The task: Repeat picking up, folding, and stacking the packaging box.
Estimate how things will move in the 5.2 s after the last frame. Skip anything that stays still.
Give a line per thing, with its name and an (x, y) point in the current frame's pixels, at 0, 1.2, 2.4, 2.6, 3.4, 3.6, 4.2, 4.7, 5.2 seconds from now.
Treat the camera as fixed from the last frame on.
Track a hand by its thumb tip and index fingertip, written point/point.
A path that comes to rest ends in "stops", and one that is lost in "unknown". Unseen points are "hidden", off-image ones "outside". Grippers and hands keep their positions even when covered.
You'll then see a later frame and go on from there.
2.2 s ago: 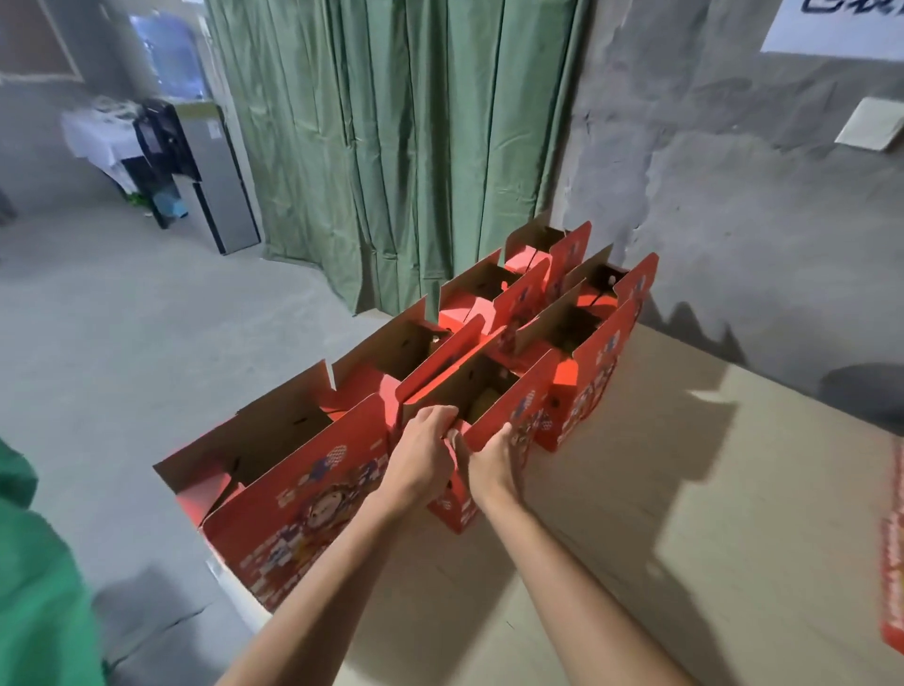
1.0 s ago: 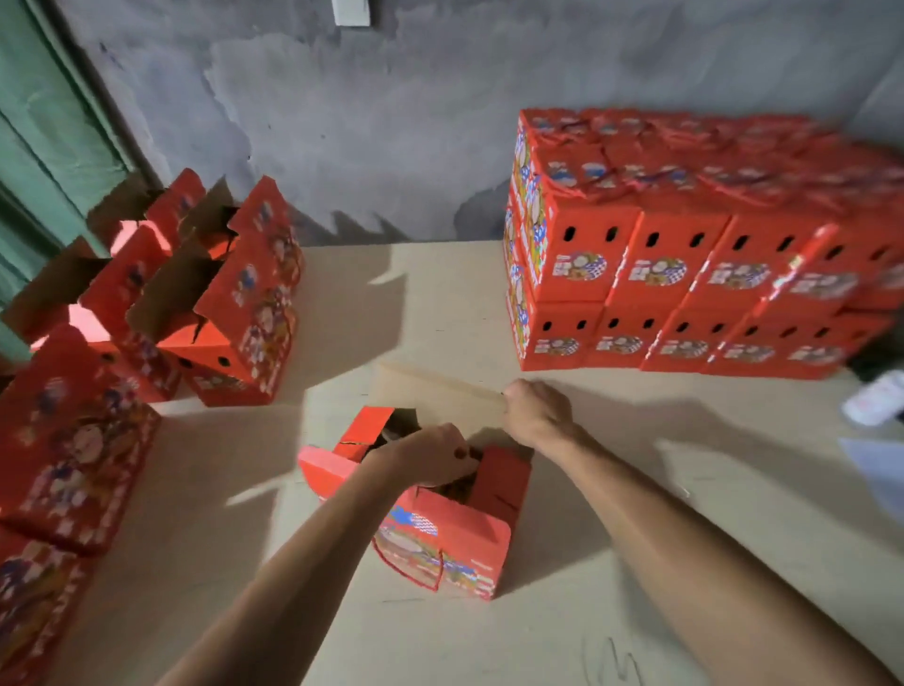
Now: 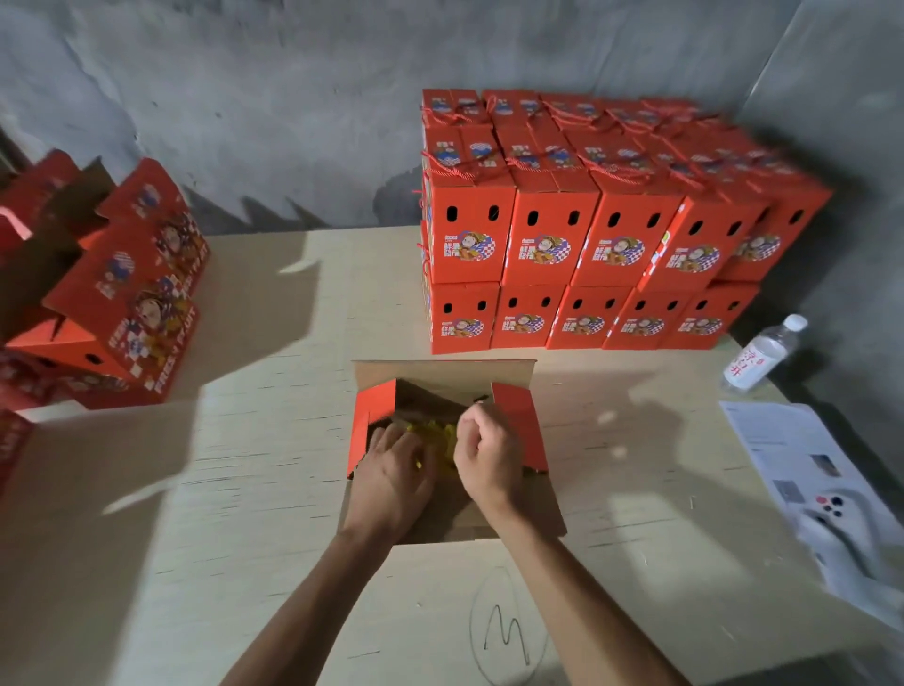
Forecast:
red fruit gift box: (446, 446) (454, 458) (436, 443) (410, 444) (387, 461) (386, 459) (383, 460) (387, 460) (386, 468)
left hand: (427, 451)/(420, 458) (427, 438)/(396, 409) (393, 471)/(391, 477) (373, 454)/(363, 465) (375, 423)/(372, 449) (373, 428)/(369, 454) (280, 420)/(216, 420) (330, 441)/(329, 413) (335, 445)/(293, 411)
right hand: (476, 417)/(466, 433) (472, 440)/(500, 390) (367, 436)/(411, 405) (381, 426)/(389, 414) (484, 414)/(537, 410) (487, 407)/(481, 416) (440, 421)/(472, 390) (442, 414)/(481, 375) (450, 439)/(460, 412)

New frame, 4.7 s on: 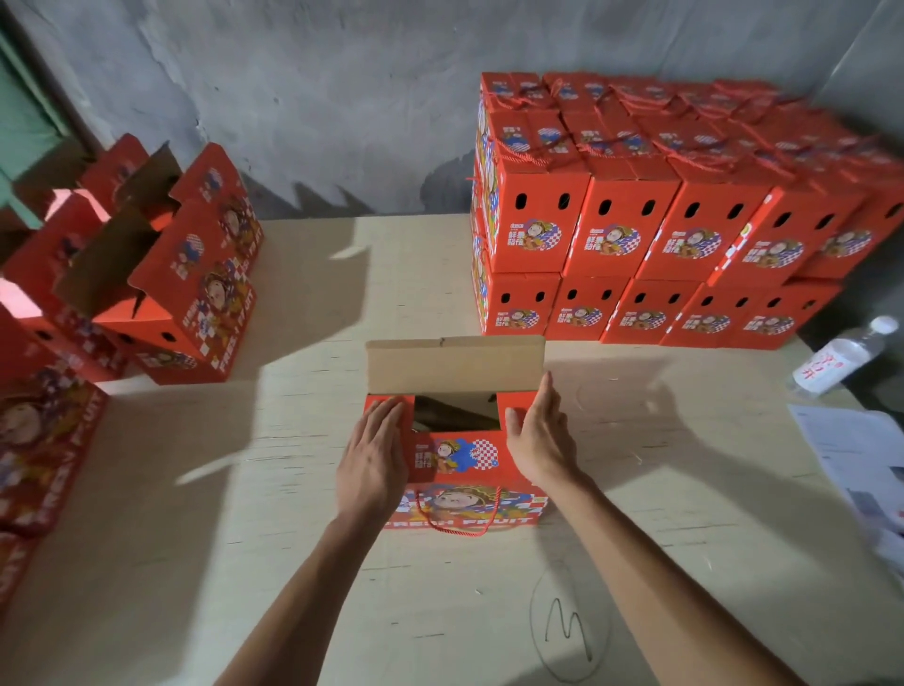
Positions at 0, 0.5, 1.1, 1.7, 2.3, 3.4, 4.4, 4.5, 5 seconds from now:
red fruit gift box: (456, 450) (457, 456) (461, 453) (461, 454) (460, 454) (458, 456) (410, 462) (416, 459) (419, 310)
left hand: (405, 428)/(399, 400) (407, 432)/(366, 397) (397, 423)/(404, 396) (404, 433)/(396, 423) (424, 430)/(446, 396) (446, 495)/(445, 406) (390, 343)/(392, 395) (356, 347)/(366, 388) (423, 348)/(372, 282)
right hand: (510, 406)/(551, 368) (523, 432)/(530, 405) (522, 432)/(542, 409) (538, 428)/(547, 411) (537, 427)/(548, 408) (498, 421)/(523, 391) (345, 427)/(336, 439) (376, 367)/(371, 391) (396, 188)/(383, 214)

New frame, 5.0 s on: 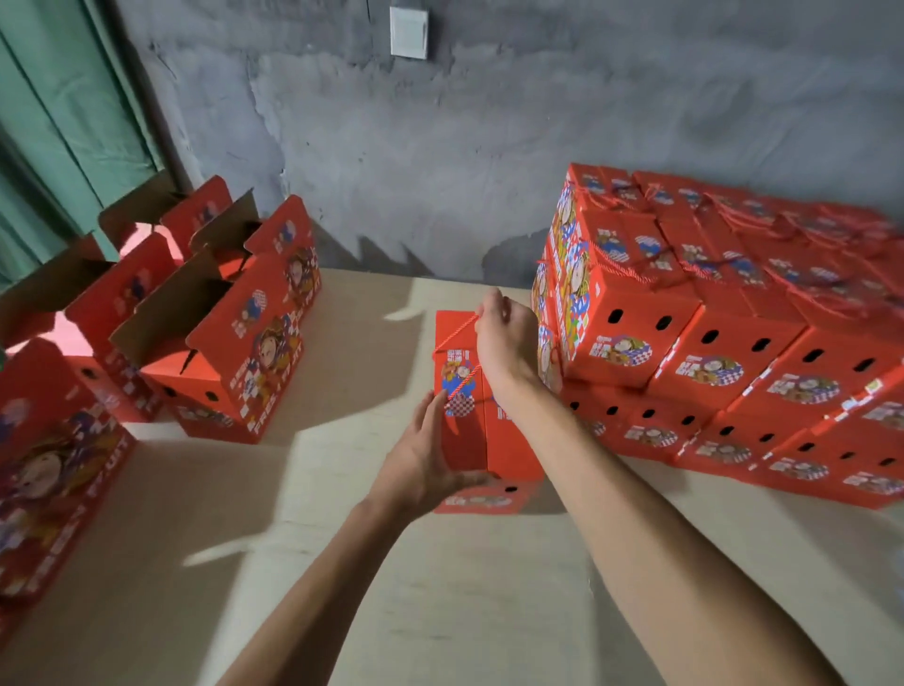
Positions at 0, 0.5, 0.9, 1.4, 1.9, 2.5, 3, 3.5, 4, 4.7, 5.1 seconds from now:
red fruit gift box: (483, 413) (509, 281) (512, 291) stops
red fruit gift box: (219, 354) (219, 354) (219, 354) (219, 354) (237, 356) (340, 416) (464, 492) (533, 604) (548, 618) (544, 614) (526, 599)
left hand: (496, 482)/(445, 387) (511, 317)/(481, 267) (507, 298)/(502, 281) (407, 251)/(402, 234) (232, 321)/(210, 312) (345, 401)/(353, 400) (526, 527)/(518, 519) (537, 644)/(524, 636) outside/(553, 678) (534, 591)/(533, 525) (460, 543)/(456, 530)
right hand: (494, 297)/(475, 325) (530, 218)/(526, 230) (522, 244)/(524, 237) (436, 233)/(428, 218) (246, 328)/(232, 310) (351, 373)/(355, 380) (543, 478)/(535, 493) (584, 511)/(567, 485) (594, 668)/(590, 664) (666, 643)/(674, 622) (673, 613)/(709, 584)

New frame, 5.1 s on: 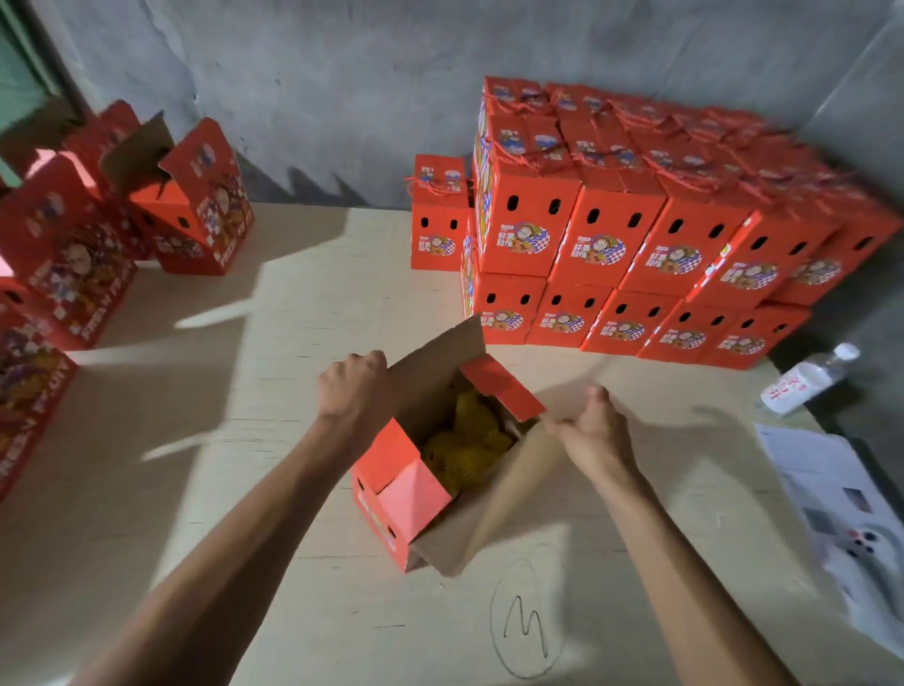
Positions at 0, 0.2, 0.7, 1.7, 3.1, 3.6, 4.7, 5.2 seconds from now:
red fruit gift box: (452, 453) (442, 466) (431, 477) (434, 470) (439, 459) (446, 461) (440, 456) (442, 454)
left hand: (374, 380)/(371, 375) (382, 416)/(378, 339) (427, 413)/(418, 421) (371, 390)/(338, 405) (413, 413)/(341, 359) (412, 425)/(414, 389) (385, 409)/(364, 371) (374, 454)/(394, 443)
right hand: (549, 420)/(579, 399) (535, 406)/(542, 385) (433, 382)/(405, 343) (516, 525)/(534, 532) (494, 426)/(527, 402) (502, 459)/(524, 443) (530, 436)/(509, 418) (518, 454)/(500, 442)

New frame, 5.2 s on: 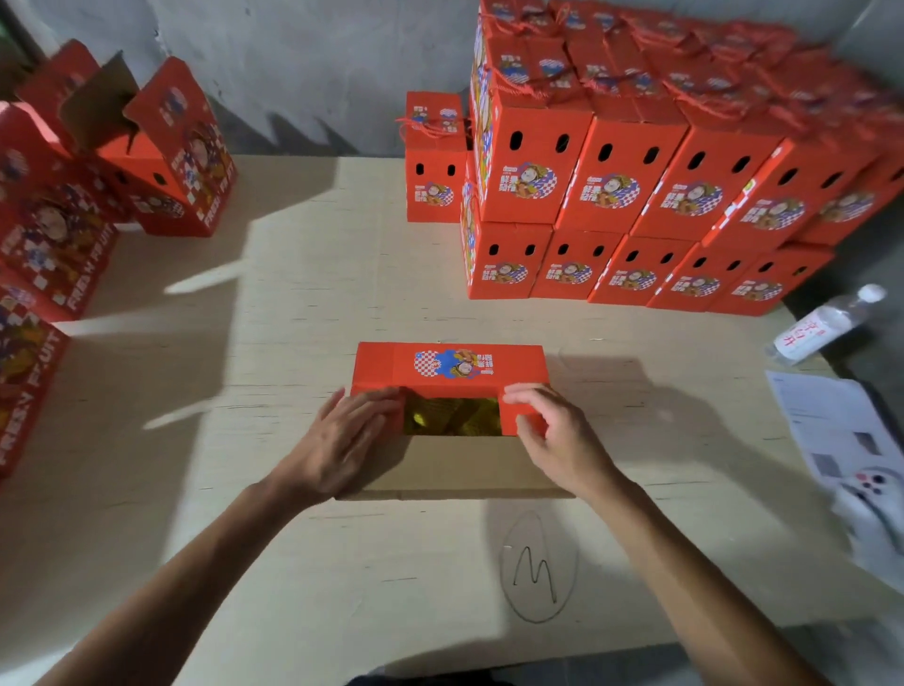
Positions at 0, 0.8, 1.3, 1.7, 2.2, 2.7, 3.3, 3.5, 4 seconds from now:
red fruit gift box: (449, 417) (454, 411) (455, 411) (455, 409) (450, 417) (422, 416) (412, 415) (416, 348) (402, 92)
left hand: (378, 419)/(399, 407) (395, 379)/(383, 369) (426, 375)/(412, 385) (439, 381)/(417, 341) (442, 448)/(449, 355) (374, 387)/(385, 402) (370, 235)/(366, 271) (406, 262)/(386, 244) (394, 149)/(349, 57)
right hand: (527, 414)/(509, 402) (524, 388)/(540, 365) (507, 363)/(521, 389) (490, 372)/(499, 339) (467, 353)/(508, 361) (444, 387)/(450, 402) (361, 287)/(366, 310) (388, 157)/(390, 182) outside

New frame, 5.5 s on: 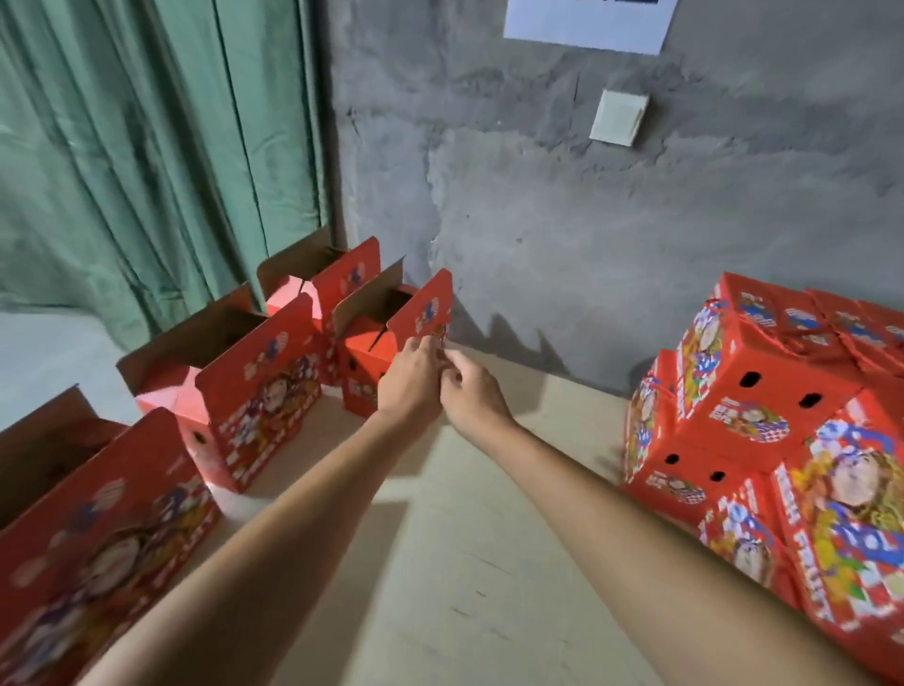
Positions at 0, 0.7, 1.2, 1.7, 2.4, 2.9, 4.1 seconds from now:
red fruit gift box: (391, 339) (418, 376) (535, 539) outside outside outside outside
left hand: (444, 368)/(437, 349) (451, 380)/(448, 385) (628, 667)/(627, 621) outside outside outside outside
right hand: (446, 368)/(436, 347) (465, 370)/(467, 375) (642, 597)/(631, 576) outside outside outside outside

